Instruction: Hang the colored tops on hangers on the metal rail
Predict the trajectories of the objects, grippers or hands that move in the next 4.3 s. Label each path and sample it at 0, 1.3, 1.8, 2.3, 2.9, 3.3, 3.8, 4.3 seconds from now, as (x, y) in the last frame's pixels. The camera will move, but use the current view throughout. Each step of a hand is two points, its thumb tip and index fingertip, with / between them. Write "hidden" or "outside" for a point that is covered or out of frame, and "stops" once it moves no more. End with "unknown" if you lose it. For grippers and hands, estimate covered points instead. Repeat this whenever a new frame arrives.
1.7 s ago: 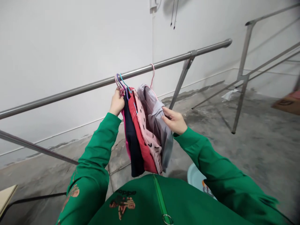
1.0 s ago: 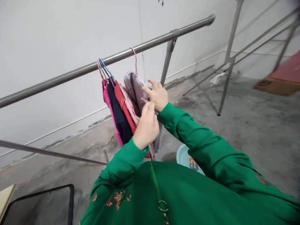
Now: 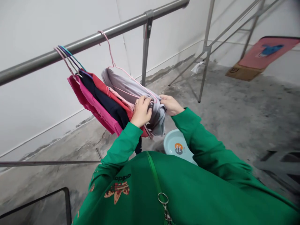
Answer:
light gray top: (136, 100) hidden (204, 144) (187, 141) stops
pink top with black marks: (123, 101) (123, 101) (123, 101) (123, 101) (115, 104) (119, 109) (121, 106) (119, 111)
light pink wire hanger: (127, 84) (120, 82) stops
turquoise wire hanger: (82, 67) (82, 67) (82, 67) (82, 67) (82, 67) (97, 78) (101, 86) (103, 95)
left hand: (150, 108)/(152, 100) (184, 139)/(182, 129) (162, 143)/(159, 141) (148, 133)/(152, 127) (119, 132)/(119, 123) (115, 104)/(111, 99) (125, 117)/(120, 123) (123, 126)/(124, 130)

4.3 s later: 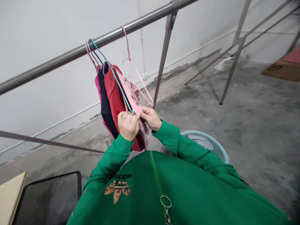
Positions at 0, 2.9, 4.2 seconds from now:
pink top with black marks: (135, 103) (210, 146) (210, 146)
red top: (116, 100) (116, 100) (138, 112)
turquoise wire hanger: (120, 88) (124, 82) (124, 82)
purple wire hanger: (103, 66) (103, 66) (116, 75)
left hand: (137, 118)/(138, 122) (115, 116)/(116, 113) (144, 107)/(146, 97)
right hand: (137, 114)/(136, 116) (174, 140)/(170, 137) (142, 116)/(135, 105)

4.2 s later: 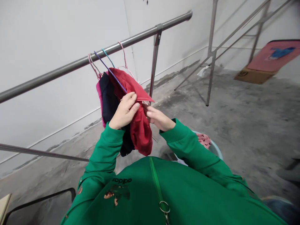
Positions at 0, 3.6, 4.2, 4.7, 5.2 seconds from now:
red top: (137, 112) (198, 142) stops
navy top: (110, 106) (110, 106) (130, 112) (127, 118) (128, 117)
white wire hanger: hidden (107, 73) (107, 73) (107, 73) (112, 89)
left hand: (143, 105)/(144, 98) (107, 118)/(107, 118) (119, 104)/(112, 102) (104, 109)/(119, 109) (124, 111)/(132, 107)
right hand: (142, 114)/(134, 105) (171, 134)/(169, 130) (146, 114)/(143, 113) (146, 115)/(144, 104) (139, 119)/(136, 101)

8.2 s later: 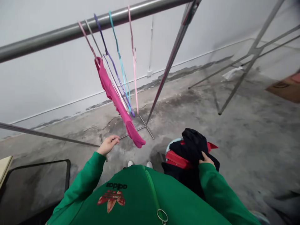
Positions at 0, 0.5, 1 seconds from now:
navy top: (193, 153) (180, 156) (180, 156)
pink wire hanger: (97, 63) (97, 63) (99, 79)
left hand: (120, 139)/(120, 138) (115, 116)/(110, 106) (126, 112)/(124, 110)
right hand: (200, 159)/(197, 149) (190, 155)/(193, 150) (174, 143)/(174, 140)

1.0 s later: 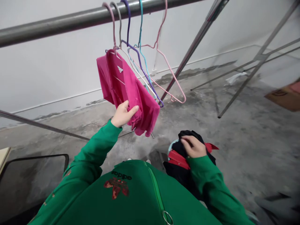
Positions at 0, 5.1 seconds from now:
pink wire hanger: (118, 69) (120, 81)

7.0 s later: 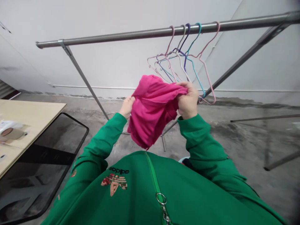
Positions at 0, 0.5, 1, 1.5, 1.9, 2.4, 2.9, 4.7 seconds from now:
magenta top: (152, 109) (140, 124) (132, 131) (130, 125) (126, 116) (136, 114) (146, 116) (114, 114)
pink wire hanger: (164, 69) (164, 69) (164, 69) (175, 71) (185, 100) (140, 108) (155, 105) (110, 97)
left hand: (139, 96)/(140, 98) (141, 113)/(143, 109) (125, 115)/(131, 115) (127, 107)/(130, 108) (127, 97)/(130, 98) (129, 105)/(132, 104) (120, 103)/(123, 102) unknown
right hand: (173, 91)/(172, 84) (151, 105)/(148, 103) (164, 72)/(172, 66) (176, 68)/(176, 68) (185, 100)/(184, 103) (138, 106)/(143, 110) (152, 100)/(158, 103) (141, 98)/(143, 100)

